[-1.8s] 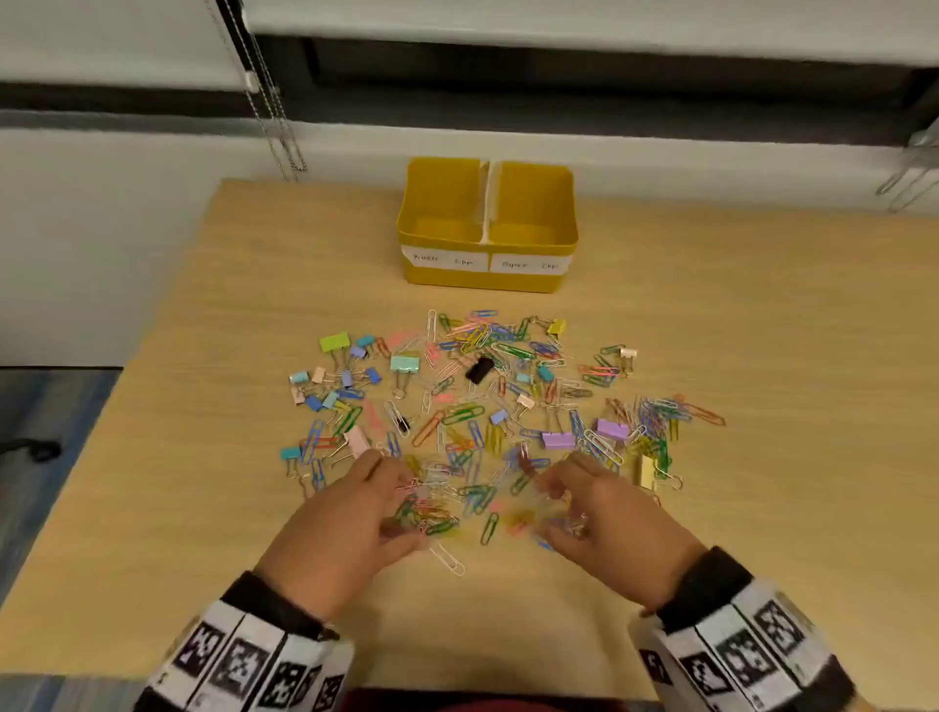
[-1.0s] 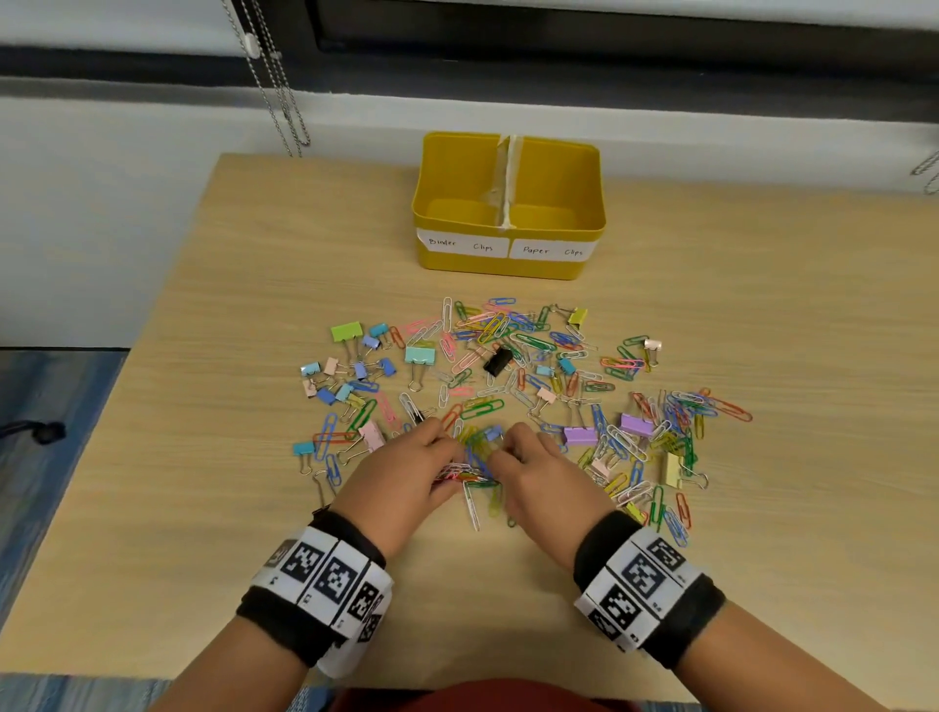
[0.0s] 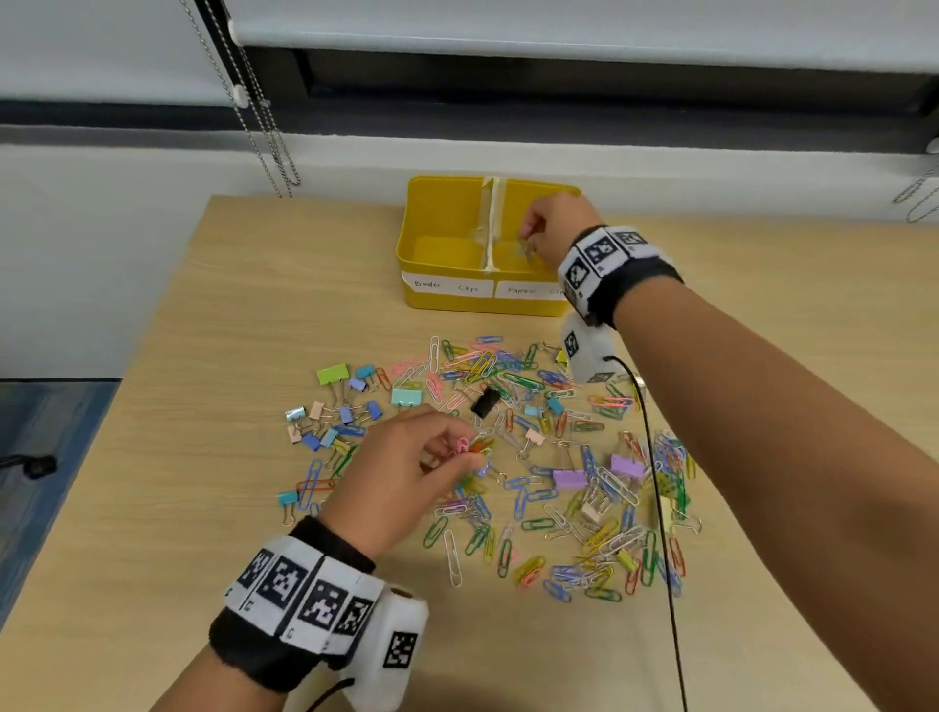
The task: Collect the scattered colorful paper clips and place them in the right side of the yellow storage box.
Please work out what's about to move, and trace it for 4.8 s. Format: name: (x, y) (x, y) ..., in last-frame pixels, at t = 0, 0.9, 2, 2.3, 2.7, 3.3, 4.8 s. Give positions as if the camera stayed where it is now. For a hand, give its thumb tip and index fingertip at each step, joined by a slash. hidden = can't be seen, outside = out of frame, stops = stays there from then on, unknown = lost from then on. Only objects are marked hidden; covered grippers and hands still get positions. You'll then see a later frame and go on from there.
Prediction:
purple binder clip: (569, 480) (569, 480) (487, 350) (425, 326) stops
purple binder clip: (627, 467) (627, 467) (627, 467) (627, 467) (630, 450) (635, 425) (673, 383)
small teal binder clip: (555, 405) (555, 405) (555, 405) (555, 405) (555, 405) (555, 405) (679, 366)
small light blue binder clip: (531, 411) (531, 411) (531, 411) (531, 411) (535, 412) (440, 353) (402, 339)
bunch of colorful paper clips: (469, 446) (544, 253) hidden hidden hidden hidden hidden
left hand: (482, 461)/(479, 440) (561, 260)/(557, 241) (494, 367)/(489, 347) (433, 338)/(422, 315) (543, 418)/(539, 401) (447, 360)/(437, 352) (395, 326)/(383, 307)
right hand: (540, 232)/(522, 238) (616, 426)/(595, 428) (686, 384)/(676, 368) (662, 380)/(646, 373) (609, 461)/(620, 448) (630, 434)/(630, 408) (694, 365)/(690, 363)

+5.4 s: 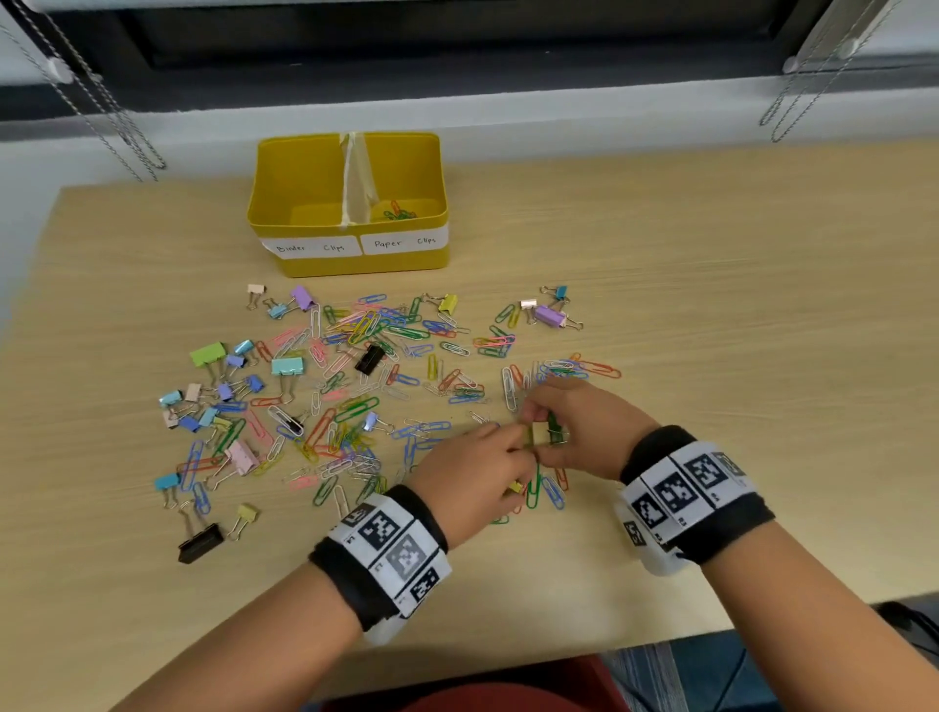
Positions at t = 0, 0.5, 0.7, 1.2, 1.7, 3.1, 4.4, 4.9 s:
pale yellow binder clip: (540, 433) (576, 324) (584, 323) (603, 322) stops
small yellow binder clip: (516, 486) (510, 386) (508, 350) (503, 268) stops
bunch of colorful paper clips: hidden hidden hidden hidden (473, 389) (483, 417) (375, 204) (402, 205)
left hand: (527, 493)/(529, 474) (526, 490)/(522, 487) (490, 428)/(489, 427) (488, 318)/(498, 313) (422, 368)/(459, 328) (469, 436)/(478, 391) (387, 213)/(389, 205) (408, 201)/(404, 213)
right hand: (531, 450)/(527, 423) (572, 318)/(587, 317) (587, 320)/(596, 309) (541, 391)/(550, 366) (505, 399)/(509, 365) (497, 451)/(494, 399) (462, 196)/(444, 177) (505, 359)/(487, 351)

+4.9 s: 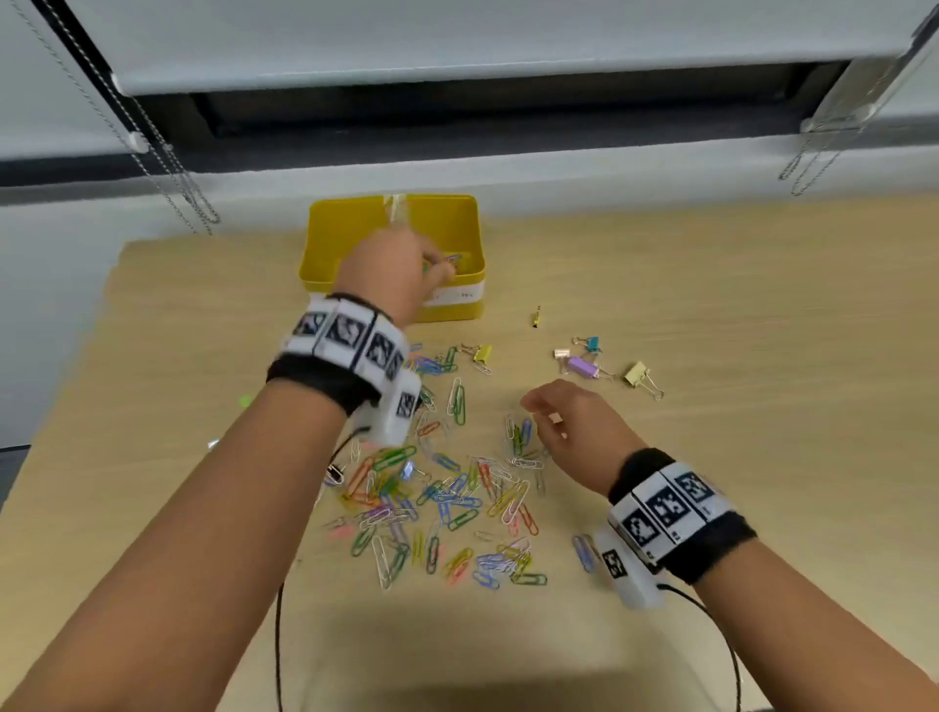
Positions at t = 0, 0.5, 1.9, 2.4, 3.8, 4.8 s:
bunch of colorful paper clips: hidden (480, 486) (492, 481) (482, 458) (442, 265) (434, 266)
left hand: (452, 263)/(446, 273) (437, 445)/(466, 414) (488, 520)/(476, 433) (465, 461)/(470, 446) (442, 253)/(426, 233) (427, 484)/(435, 451)
right hand: (542, 412)/(523, 403) (520, 449)/(491, 411) (529, 553)/(524, 439) (502, 461)/(491, 444) (535, 374)/(527, 367) (498, 501)/(510, 438)

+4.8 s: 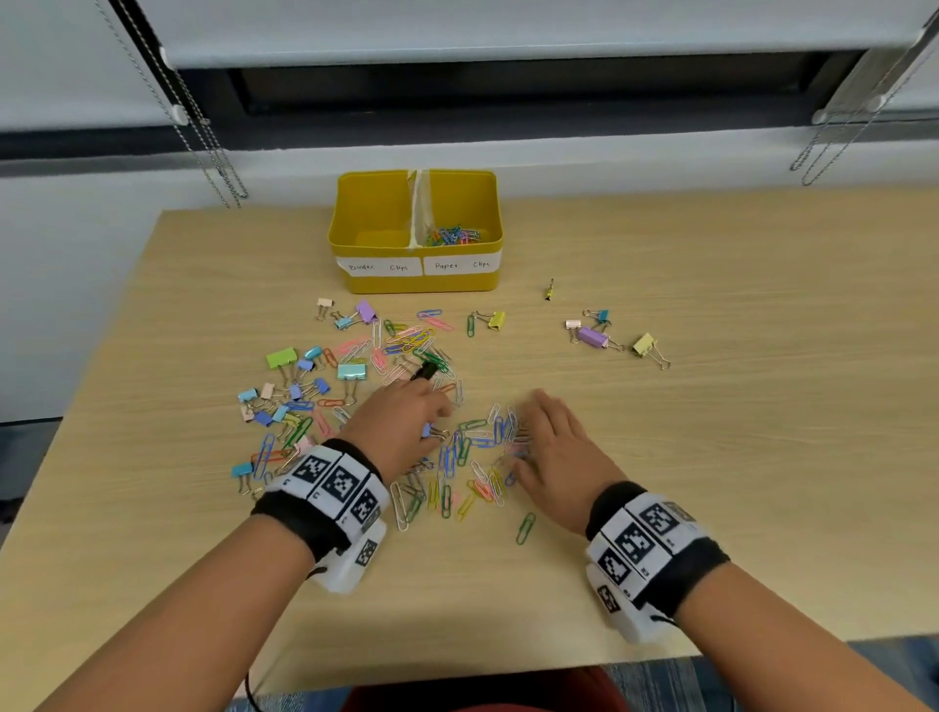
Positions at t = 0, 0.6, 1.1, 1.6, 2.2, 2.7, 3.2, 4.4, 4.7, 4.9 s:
black binder clip: (425, 371) hidden hidden hidden hidden hidden (393, 397) (503, 361) stops
small blue binder clip: (427, 430) (506, 393) (570, 363) stops
bunch of colorful paper clips: hidden hidden hidden hidden hidden hidden (430, 458) (488, 454) (483, 452) (481, 439)
left hand: (444, 437)/(452, 408) (513, 382)/(515, 376) (522, 331)/(531, 331) (435, 370)/(455, 329) (426, 413)/(465, 368) (397, 396)/(420, 376) (395, 405)/(402, 387) (469, 486)/(459, 413) (479, 504)/(475, 416) (469, 458)/(469, 419)
right hand: (511, 452)/(523, 397) (532, 470)/(489, 424) (509, 433)/(517, 399) (496, 385)/(480, 355) (522, 404)/(496, 392) (493, 408)/(439, 374) (479, 435)/(436, 404) (536, 492)/(555, 413) (490, 496)/(509, 403) (498, 451)/(497, 418)

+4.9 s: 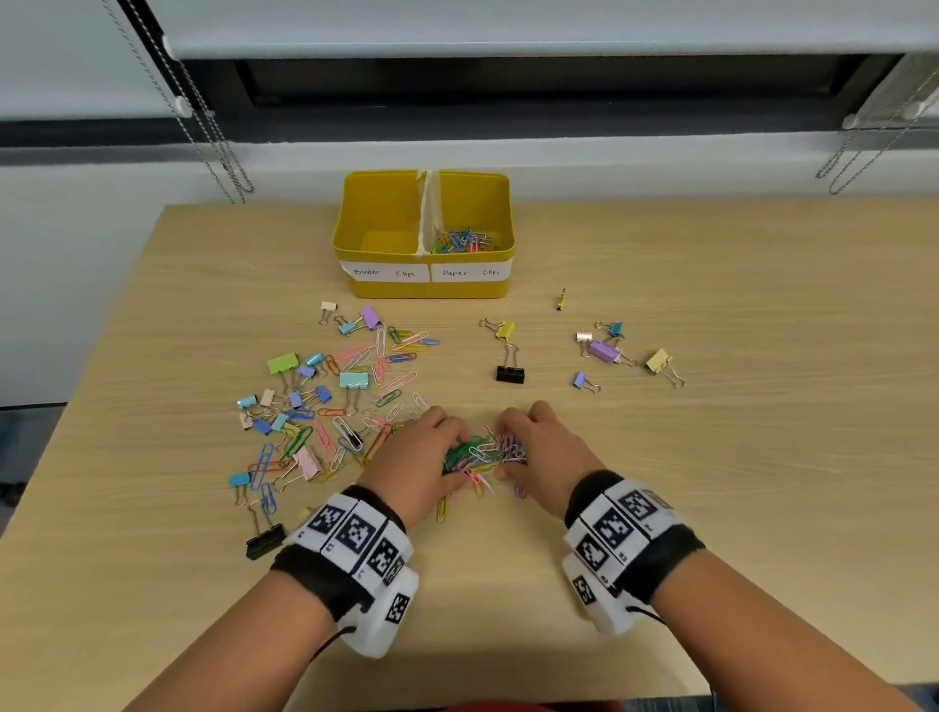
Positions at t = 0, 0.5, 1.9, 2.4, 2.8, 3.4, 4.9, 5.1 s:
bunch of colorful paper clips: (484, 455) (482, 451) (466, 242) (466, 242) (466, 242) (466, 242) hidden hidden
bunch of colorful paper clips: hidden hidden (486, 460) (476, 464) (468, 455) (523, 383) (464, 242) (464, 242)
left hand: (472, 476)/(473, 434) (467, 455)/(469, 448) (484, 367)/(482, 331) (442, 527)/(468, 418) (461, 474)/(476, 429) (466, 436)/(460, 435) (383, 548)/(438, 420) (422, 518)/(453, 428)
right hand: (502, 469)/(501, 433) (519, 437)/(518, 444) (529, 470)/(581, 413) (462, 527)/(519, 434) (493, 456)/(488, 437) (509, 394)/(502, 395) (458, 539)/(505, 429) (462, 501)/(487, 434)

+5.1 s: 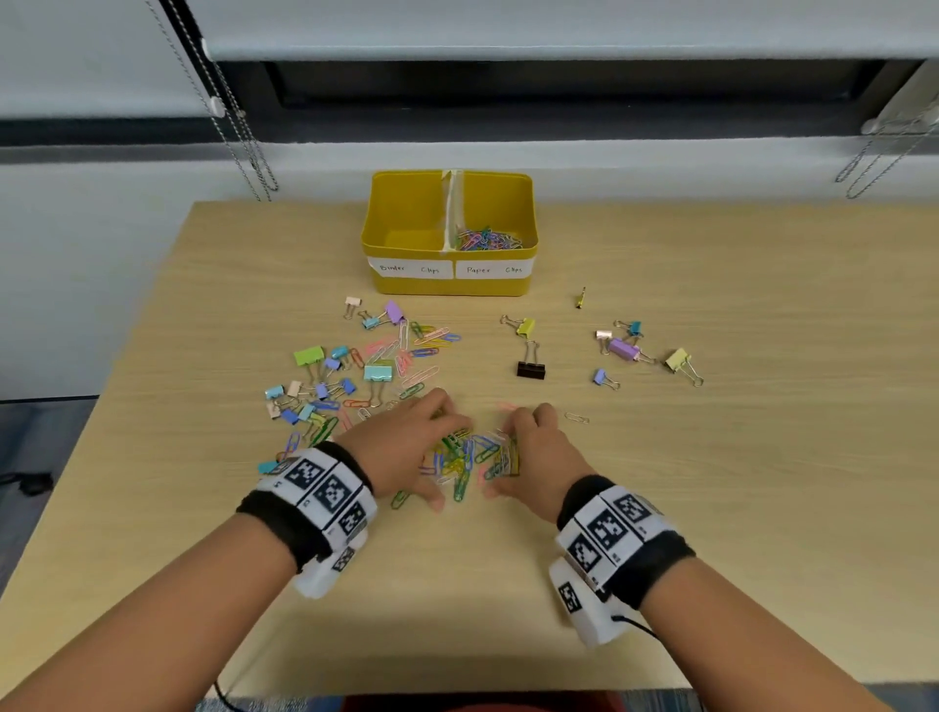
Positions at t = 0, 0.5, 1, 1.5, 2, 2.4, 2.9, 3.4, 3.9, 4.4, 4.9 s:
bunch of colorful paper clips: (472, 457) (471, 448) (485, 436) (497, 271) (493, 235) (488, 239) (488, 239) (488, 239) (488, 239) hidden hidden
small bunch of paper clips: hidden hidden hidden (465, 446) (465, 446) (465, 446) (472, 447) (459, 447) (483, 348) (481, 238) hidden
left hand: (445, 507)/(475, 421) (463, 456)/(479, 425) (469, 432)/(473, 420) (483, 277)/(486, 270) (483, 227)/(478, 229) (476, 283)/(480, 281) (440, 474)/(445, 434) (434, 457)/(435, 450) (428, 442)/(430, 438) (443, 354)/(429, 364) (498, 240)/(485, 230)
right hand: (484, 492)/(508, 428) (478, 465)/(486, 428) (500, 438)/(492, 431) (514, 279)/(505, 272) (506, 215)/(497, 216) (500, 308)/(484, 277) (477, 481)/(474, 434) (479, 439)/(475, 420) (484, 351)/(491, 369) (519, 216)/(498, 198) (576, 411)/(574, 405)

